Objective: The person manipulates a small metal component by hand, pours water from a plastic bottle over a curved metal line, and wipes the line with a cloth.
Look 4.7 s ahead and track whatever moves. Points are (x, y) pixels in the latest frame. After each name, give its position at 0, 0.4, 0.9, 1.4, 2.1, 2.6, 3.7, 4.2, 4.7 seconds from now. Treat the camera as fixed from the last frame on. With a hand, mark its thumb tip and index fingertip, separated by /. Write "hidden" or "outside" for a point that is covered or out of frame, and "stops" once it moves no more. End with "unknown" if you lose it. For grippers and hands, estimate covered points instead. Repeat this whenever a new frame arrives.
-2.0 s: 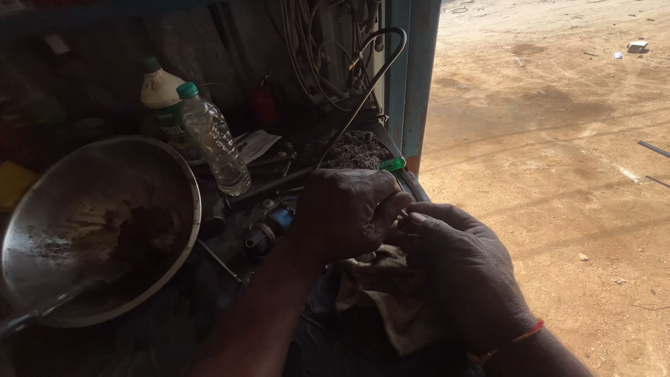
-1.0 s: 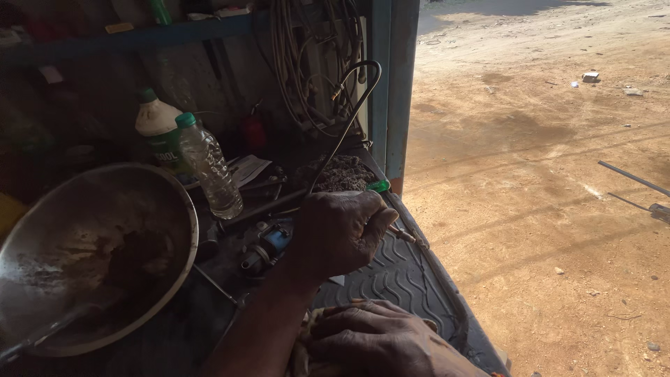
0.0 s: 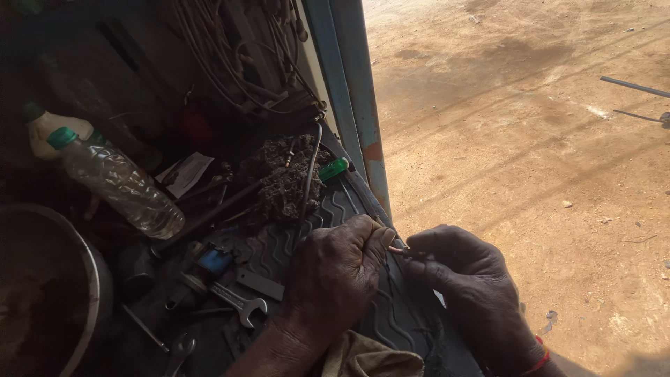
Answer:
curved black metal line with end fittings: (309, 183) (318, 185) (301, 186) (318, 169) (346, 161) (364, 157) (321, 176) (320, 182) (300, 185)
left hand: (388, 231)/(381, 245) (400, 250)/(403, 249) (406, 258)/(407, 254) (412, 258)/(405, 264) (422, 271)/(410, 277) (423, 271)/(412, 274) (408, 258)/(401, 254) (420, 259)/(413, 259) (401, 256)/(394, 254)
right hand: (418, 266)/(414, 247) (418, 268)/(413, 246) (426, 272)/(419, 252) (431, 272)/(425, 263) (453, 267)/(429, 270) (441, 273)/(428, 274) (431, 277)/(426, 262) (435, 277)/(426, 253) (426, 279)/(427, 257)

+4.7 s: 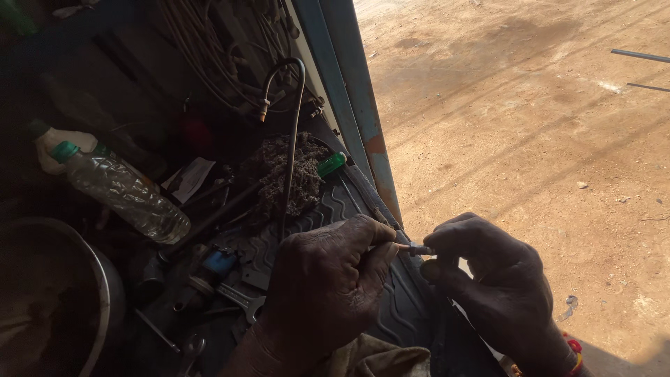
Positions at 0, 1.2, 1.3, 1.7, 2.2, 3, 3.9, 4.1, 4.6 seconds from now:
curved black metal line with end fittings: (289, 178) (254, 290) (250, 294) (244, 297) (234, 310) (241, 304) (241, 304) (248, 307) (247, 309)
left hand: (396, 246)/(389, 244) (357, 237)/(368, 211) (362, 237)/(362, 212) (344, 235)/(355, 233) (351, 241)/(354, 232) (362, 240)/(363, 230) (364, 241)/(362, 233) (369, 244)/(375, 233) (369, 246)/(373, 234)
right hand: (425, 268)/(426, 245) (431, 265)/(427, 246) (427, 267)/(421, 250) (413, 284)/(404, 239) (416, 303)/(394, 251) (412, 295)/(405, 253) (408, 293)/(401, 265) (404, 290)/(405, 267) (413, 283)/(411, 274)

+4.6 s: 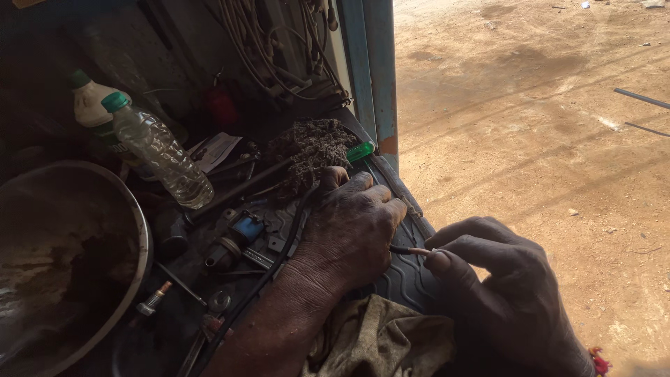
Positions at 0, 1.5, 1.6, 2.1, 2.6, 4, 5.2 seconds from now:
curved black metal line with end fittings: (272, 270) (275, 269) (276, 269) (289, 265) (301, 275) (299, 278) (294, 292)
clear plastic water bottle with green cap: (159, 152) (159, 152) (159, 152) (159, 152) (159, 152) (446, 121) (511, 85)
left hand: (388, 229)/(393, 219) (398, 232)/(397, 222) (388, 231)/(395, 221) (392, 234)/(392, 245) (429, 231)/(391, 160) (383, 242)/(404, 218) (406, 202)/(415, 181)
right hand: (431, 262)/(430, 254) (429, 261)/(430, 260) (427, 272)/(437, 258) (358, 194)/(368, 167) (68, 117)/(35, 11) (462, 126)/(426, 133) (505, 88)/(466, 91)

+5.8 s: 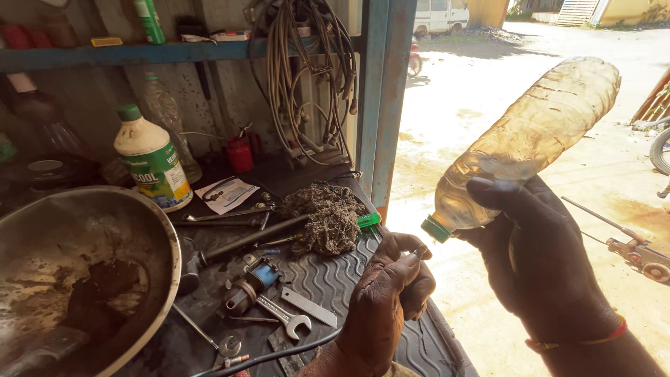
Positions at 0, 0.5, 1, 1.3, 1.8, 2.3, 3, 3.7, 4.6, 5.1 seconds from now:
curved black metal line with end fittings: (312, 345) (307, 345) (311, 344) (309, 345) (309, 345) (308, 345) (333, 332) (337, 328) (333, 313) (335, 309)
clear plastic water bottle with green cap: (526, 145) (511, 137) (511, 137) (511, 138) (502, 139) (495, 147) (356, 195) (311, 220) stops
left hand: (410, 260)/(424, 254) (411, 255)/(422, 252) (411, 254)/(423, 252) (410, 254)/(423, 252) (409, 255)/(422, 254) (407, 249)/(425, 264) (449, 301)/(469, 281) (447, 301)/(451, 285) (429, 287)/(425, 274) (428, 306)/(429, 277)
right hand: (486, 197)/(475, 175) (464, 207)/(454, 185) (461, 203)/(456, 179) (481, 178)/(461, 159) (467, 186)/(451, 170) (455, 213)/(446, 190) (388, 183)/(346, 172) (304, 233)/(273, 225) (443, 314)/(446, 291) (436, 320)/(438, 297)

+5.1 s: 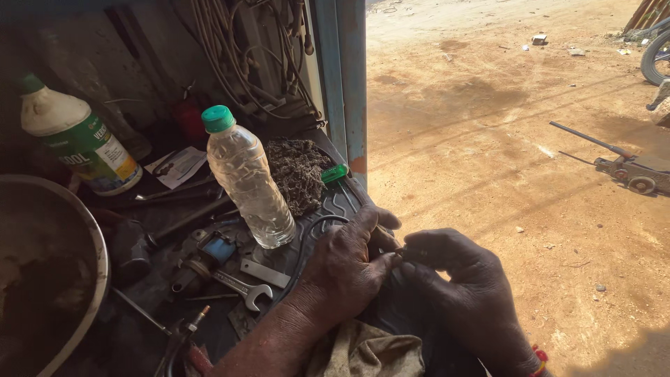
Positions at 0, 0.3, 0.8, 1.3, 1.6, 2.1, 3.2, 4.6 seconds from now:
curved black metal line with end fittings: (295, 272) (306, 257) (311, 247) (314, 248) (316, 270) (298, 292) (315, 266) (318, 247)
left hand: (395, 255)/(394, 223) (403, 245)/(399, 238) (405, 249)/(402, 244) (407, 256)/(409, 246) (425, 258)/(425, 248) (412, 266)/(417, 251) (417, 265)/(416, 257) (409, 256)/(408, 248)
right hand: (406, 267)/(408, 243) (410, 267)/(417, 231) (426, 276)/(423, 243) (416, 265)/(419, 241) (429, 259)/(447, 243) (424, 270)/(441, 241) (419, 268)/(426, 252) (422, 285)/(453, 237)

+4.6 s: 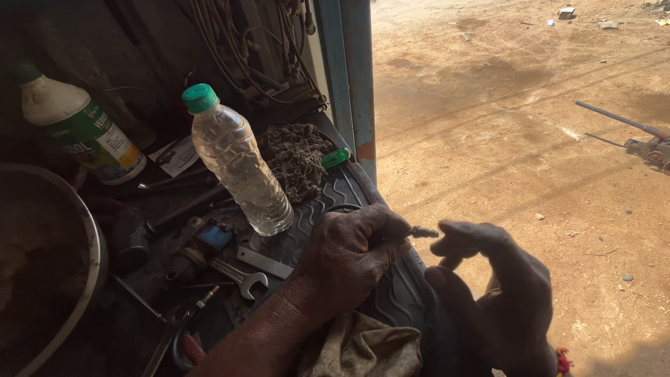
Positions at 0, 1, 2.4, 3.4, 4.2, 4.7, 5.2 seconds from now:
curved black metal line with end fittings: (312, 236) (299, 247) (583, 116) (515, 152) (468, 118) (463, 120) (447, 151)
left hand: (406, 244)/(406, 236) (421, 262)/(437, 256) (395, 225)/(386, 179) (321, 172)/(345, 175) (325, 176)/(349, 179) (327, 178)/(349, 182) (333, 180)/(354, 187)
right hand: (419, 274)/(450, 224) (457, 240)/(440, 235) (571, 101)/(567, 108) (563, 200)/(544, 170) (503, 164)/(490, 146) (481, 167)/(469, 143) (484, 175)/(472, 155)

